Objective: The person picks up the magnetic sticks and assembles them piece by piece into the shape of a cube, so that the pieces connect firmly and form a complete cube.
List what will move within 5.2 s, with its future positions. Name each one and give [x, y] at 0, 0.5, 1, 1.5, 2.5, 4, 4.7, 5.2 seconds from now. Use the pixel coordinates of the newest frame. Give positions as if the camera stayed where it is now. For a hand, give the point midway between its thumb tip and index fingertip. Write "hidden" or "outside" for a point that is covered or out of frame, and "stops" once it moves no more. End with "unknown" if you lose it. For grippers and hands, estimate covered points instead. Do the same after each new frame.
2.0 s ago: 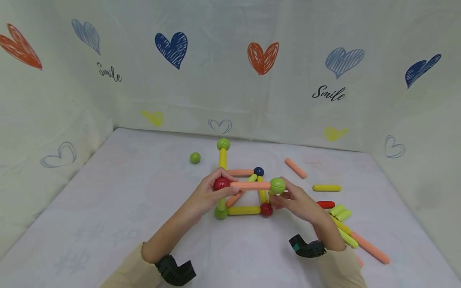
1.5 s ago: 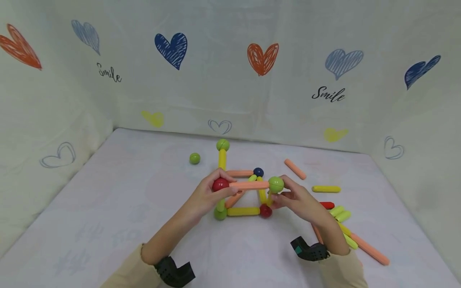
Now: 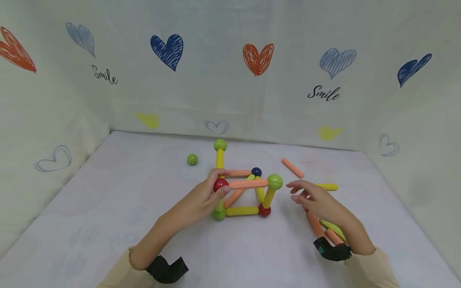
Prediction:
short red magnetic stick: hidden [321, 203] [318, 196] [293, 201] [233, 195] stops
yellow magnetic stick: [326, 187] [326, 187] [326, 187] [326, 187] [326, 187] [321, 187] [319, 180] [289, 205]
right hand: [288, 195] [319, 206] [316, 202] [290, 207] [228, 196] [324, 188] [319, 185] [287, 210]

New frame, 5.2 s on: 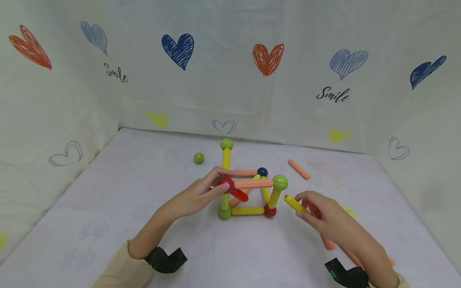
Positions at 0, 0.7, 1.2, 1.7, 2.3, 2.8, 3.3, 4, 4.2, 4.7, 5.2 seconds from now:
yellow magnetic stick: [274, 198] [274, 198] [274, 198] [274, 198] [274, 198] [274, 198] [274, 198] [264, 207] [254, 211] [240, 214] [240, 214]
short red magnetic stick: [240, 194] [240, 194] [240, 194] [240, 194] [240, 194] [240, 194] [240, 194] [229, 185] [224, 181] [221, 177] [220, 177]
yellow magnetic stick: [297, 206] [253, 207] [255, 204] [255, 202] [254, 200] [257, 202] [257, 202] [247, 204] [237, 202] [229, 201] [229, 202]
left hand: [230, 183] [230, 183] [230, 183] [231, 183] [231, 183] [216, 193] [219, 219] [214, 203] [210, 195] [208, 197] [230, 238]
right hand: [294, 211] [251, 214] [252, 209] [254, 207] [250, 205] [266, 213] [268, 211] [259, 222] [250, 227] [250, 218] [268, 205]

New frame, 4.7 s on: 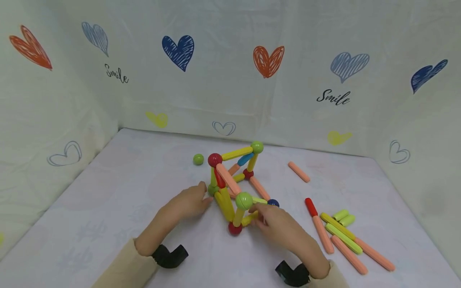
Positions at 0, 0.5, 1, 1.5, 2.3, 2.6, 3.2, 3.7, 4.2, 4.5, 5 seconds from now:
yellow magnetic stick: [238, 217] [239, 217] [231, 209] [221, 197] stops
short red magnetic stick: [220, 179] [219, 179] [222, 170] [220, 161] hidden hidden hidden hidden hidden hidden hidden
salmon magnetic stick: [299, 172] [299, 172] [299, 172] [299, 172] [299, 172] [299, 172] [299, 172] [299, 172] [299, 166] [298, 155] [253, 184]
left hand: [207, 199] [229, 240] [223, 229] [212, 217] [225, 183] [224, 183] stops
right hand: [249, 221] [268, 208] [266, 211] [258, 211] [258, 212] [260, 210] [309, 180] [307, 182] [306, 174] [303, 165] [266, 190]

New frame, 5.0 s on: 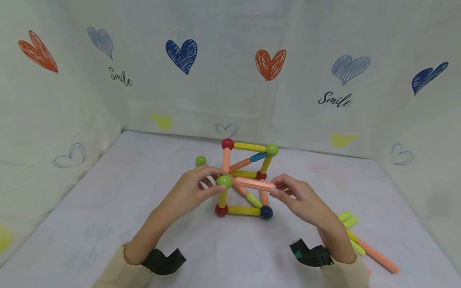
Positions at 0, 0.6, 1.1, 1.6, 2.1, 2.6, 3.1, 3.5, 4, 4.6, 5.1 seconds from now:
green magnetic ball: [201, 162] [201, 162] [201, 162] [201, 162] [201, 161] [198, 163] [195, 179] [209, 210] [241, 227] [245, 225] [247, 221]
left hand: [224, 184] [223, 184] [217, 173] [193, 158] [196, 157] [195, 162] [192, 180] [207, 211] [240, 231] [245, 227] [238, 198]

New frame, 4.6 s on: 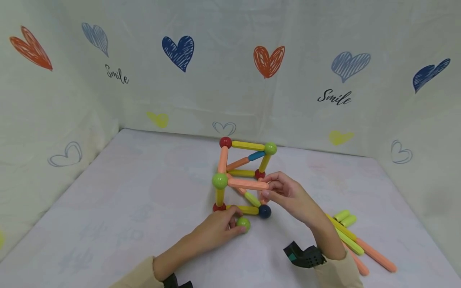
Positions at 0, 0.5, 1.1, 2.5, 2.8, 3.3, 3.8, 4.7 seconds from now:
green magnetic ball: [243, 224] [244, 221] [244, 221] [242, 225] [262, 205] [279, 184] [275, 186] [275, 186]
left hand: [243, 227] [235, 198] [232, 176] [234, 182] stops
right hand: [260, 189] [261, 189] [261, 188] [238, 227] [259, 208] [277, 186] [273, 188] [324, 200]

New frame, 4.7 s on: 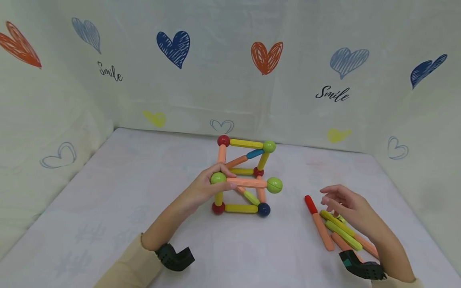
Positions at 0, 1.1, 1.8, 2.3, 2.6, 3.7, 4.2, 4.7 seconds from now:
salmon magnetic stick: [344, 246] [346, 249] [337, 224] [287, 205] [272, 201] [268, 199] stops
right hand: [323, 197] [349, 258] [336, 230] [285, 209] [268, 204] [265, 203] [285, 193] [321, 196]

